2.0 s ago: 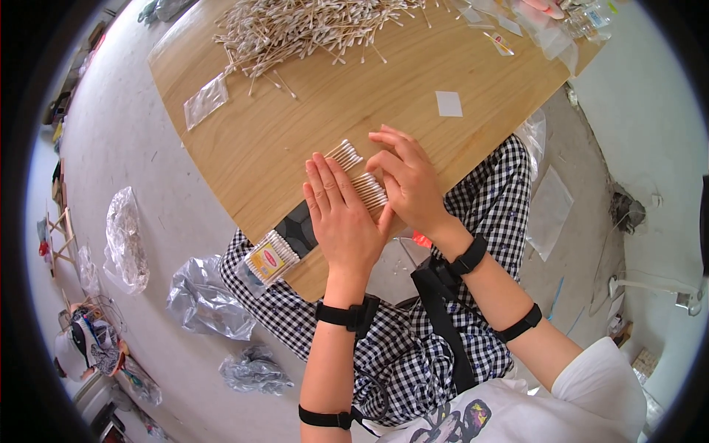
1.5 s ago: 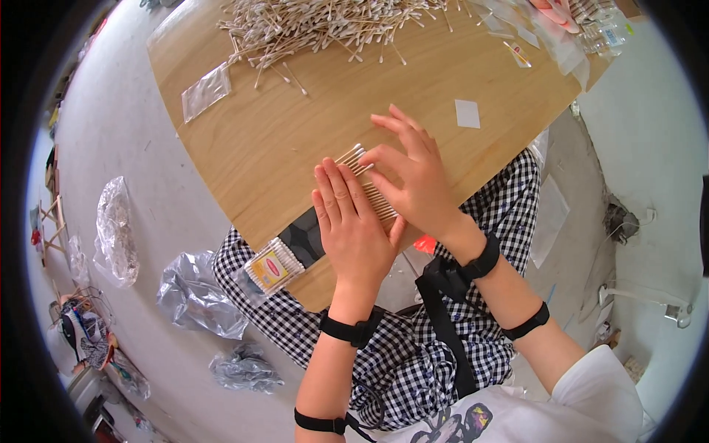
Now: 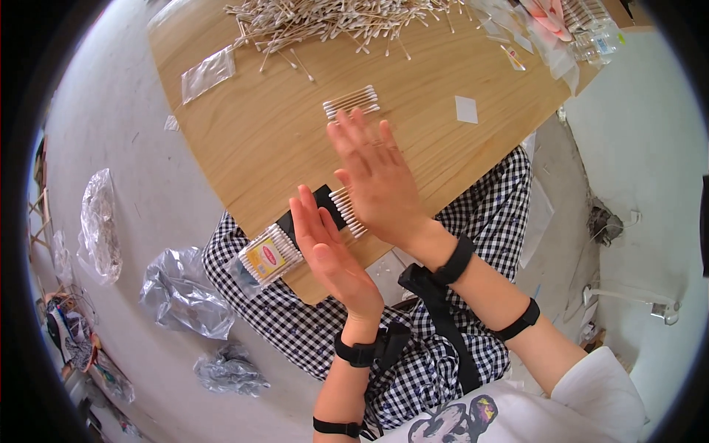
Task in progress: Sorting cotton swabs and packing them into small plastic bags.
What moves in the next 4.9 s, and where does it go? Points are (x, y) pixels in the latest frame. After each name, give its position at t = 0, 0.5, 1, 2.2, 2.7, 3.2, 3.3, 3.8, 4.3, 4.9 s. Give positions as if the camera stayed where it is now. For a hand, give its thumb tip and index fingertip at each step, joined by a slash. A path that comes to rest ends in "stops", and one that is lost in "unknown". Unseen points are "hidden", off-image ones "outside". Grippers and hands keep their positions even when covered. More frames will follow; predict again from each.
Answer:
small plastic swab bag with yellow label: (264, 259) (264, 259) (264, 259) (280, 250) (271, 249) (270, 257) stops
row of cotton swabs: (350, 210) (319, 213) (320, 215) hidden hidden hidden hidden hidden hidden hidden
row of cotton swabs: (350, 103) (350, 103) (350, 103) (350, 103) (350, 103) (358, 153) (367, 159) (370, 156) (367, 156) (376, 165)
small bunch of cotton swabs: hidden hidden hidden hidden hidden hidden hidden hidden (379, 121) (376, 95)
left hand: (307, 246)/(292, 198) (283, 254)/(271, 211) (272, 237)/(265, 189) (236, 230)/(268, 234) (244, 231)/(257, 239) (354, 215)/(326, 170) (381, 207)/(356, 160) (403, 197)/(370, 160) (384, 192)/(363, 155) (373, 184)/(369, 158)
right hand: (344, 173)/(338, 127) (310, 180)/(290, 140) (303, 189)/(286, 149) (280, 210)/(253, 180) (249, 228)/(231, 191) (368, 172)/(352, 135) (374, 159)/(357, 122) (359, 77)/(377, 52) (398, 140)/(406, 103) (381, 103)/(379, 91)

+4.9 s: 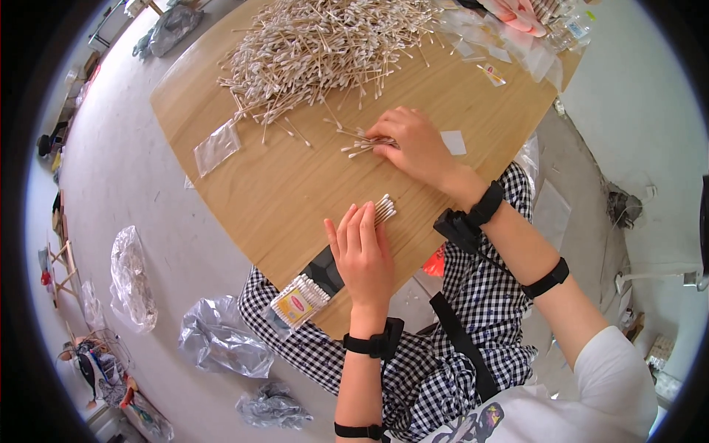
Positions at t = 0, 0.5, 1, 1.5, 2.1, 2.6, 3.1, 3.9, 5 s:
row of cotton swabs: (378, 212) (369, 217) (369, 217) (369, 217) (369, 196) (377, 213) (384, 231) (376, 214) (375, 228)
small bunch of cotton swabs: (369, 144) (358, 197) (348, 201) (349, 199) (357, 176) (363, 190) (370, 206) (361, 191) (356, 207)
left hand: (379, 227)/(371, 205) (365, 227)/(334, 202) (313, 228)/(311, 226) (324, 205)/(319, 196) (400, 201)/(338, 171) unknown
right hand: (374, 151)/(371, 140) (371, 195)/(362, 188) (375, 195)/(368, 189) (372, 193)/(361, 184) (398, 180)/(385, 167) (423, 156)/(417, 151) (388, 166)/(384, 162) (403, 177)/(399, 174) (395, 176)/(367, 159)

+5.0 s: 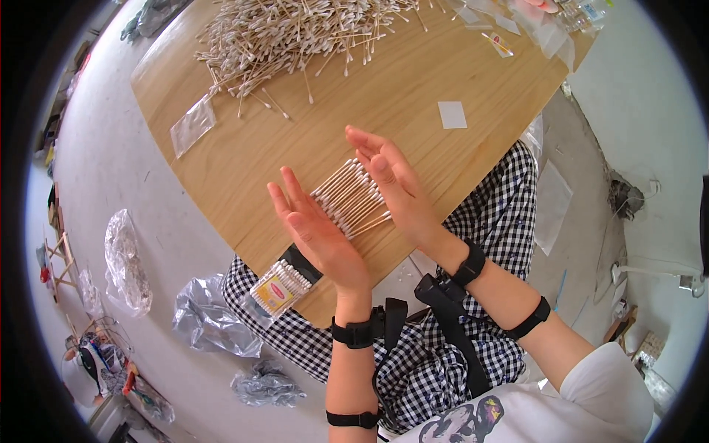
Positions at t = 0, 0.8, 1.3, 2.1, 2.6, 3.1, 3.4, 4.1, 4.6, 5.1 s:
row of cotton swabs: (360, 210) (366, 217) (377, 216) stops
small bunch of cotton swabs: (340, 185) (348, 190) (354, 186) (355, 175) stops
left hand: (282, 220)/(269, 184) (285, 228)/(279, 183) (412, 228)/(344, 189) (402, 210)/(336, 174) stops
right hand: (384, 152)/(355, 131) (389, 170)/(357, 139) (394, 169)/(386, 135) (410, 199)/(399, 211) (406, 198)/(395, 206) (406, 194)/(395, 200) (404, 193)/(394, 202) (402, 192)/(391, 195) (401, 188)/(388, 186) (392, 189)/(382, 183)

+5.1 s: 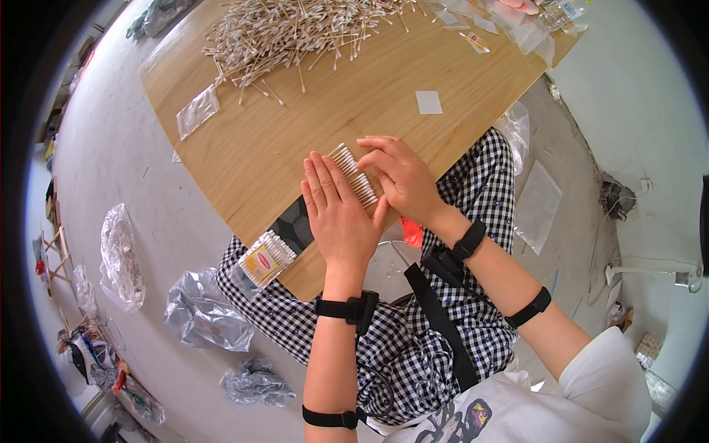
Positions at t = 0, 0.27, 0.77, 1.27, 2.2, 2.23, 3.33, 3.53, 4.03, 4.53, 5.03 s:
small plastic swab bag with yellow label: (265, 261) (265, 261) (265, 261) (265, 261) (265, 261) (265, 261) (266, 257) (270, 258) (262, 276) (246, 296) (318, 258)
row of cotton swabs: (360, 190) (360, 190) (360, 190) (356, 190) (304, 226) (305, 226) hidden hidden hidden hidden hidden
small bunch of cotton swabs: (340, 157) (340, 157) (341, 158) (331, 132) stops
left hand: (383, 192)/(326, 158) (383, 192)/(325, 158) (387, 195)/(326, 160) (367, 197)/(321, 166) (266, 245)/(248, 216) (262, 247)/(243, 219) (236, 241)/(263, 254) (256, 249)/(249, 248) (285, 274)/(259, 245) (247, 291)/(232, 288) (329, 259)/(311, 250)
right hand: (375, 172)/(366, 166) (373, 172)/(365, 167) (367, 171)/(364, 167) (351, 129)/(351, 121) (296, 197)/(269, 170) (298, 195)/(267, 170) (246, 237)/(230, 197) (242, 213)/(238, 179) (241, 247)/(230, 219) (313, 235)/(301, 217) (328, 240)/(299, 228)

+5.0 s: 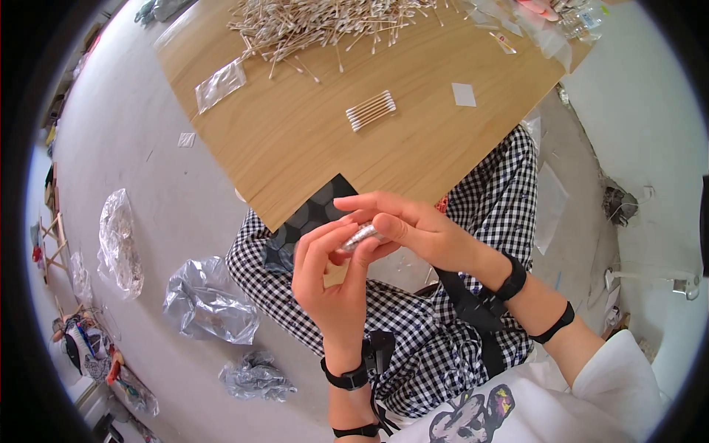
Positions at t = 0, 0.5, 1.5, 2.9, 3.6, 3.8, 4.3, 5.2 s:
small plastic swab bag with yellow label: (361, 237) (370, 226) (358, 229) (403, 246) (400, 236) (395, 245) (373, 251) (359, 225)
left hand: (370, 239)/(352, 229) (358, 216)/(360, 203) (344, 227)/(351, 209) (376, 292)/(352, 294) (384, 283)/(361, 285) (380, 288)/(353, 285) (369, 273)/(355, 240) (357, 230)/(351, 214)
right hand: (378, 217)/(339, 206) (371, 211)/(347, 201) (364, 224)/(343, 208) (387, 298)/(379, 258) (391, 272)/(380, 230) (389, 277)/(373, 235) (384, 286)/(344, 229) (375, 219)/(363, 206)

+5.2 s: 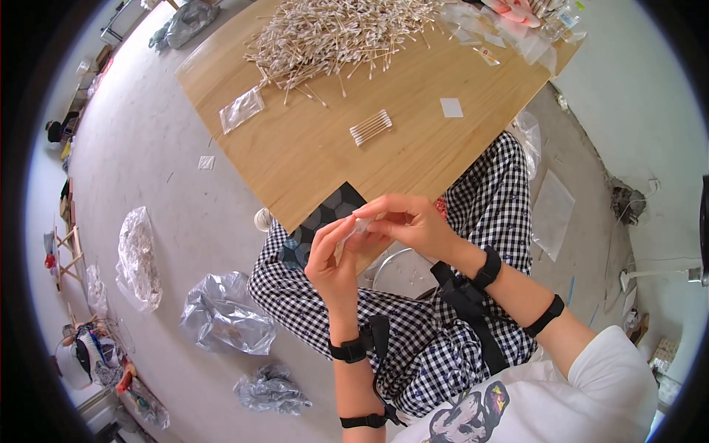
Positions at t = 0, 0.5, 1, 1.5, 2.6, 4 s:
left hand: (356, 234)/(351, 220) (360, 238)/(356, 222) (364, 239)/(359, 225) (368, 242)/(366, 226) (371, 238)/(363, 216) (360, 234)/(344, 218)
right hand: (370, 223)/(359, 212) (378, 222)/(369, 216) (381, 228)/(380, 223) (383, 229)/(387, 229) (379, 233)/(374, 223) (369, 228)/(372, 221)

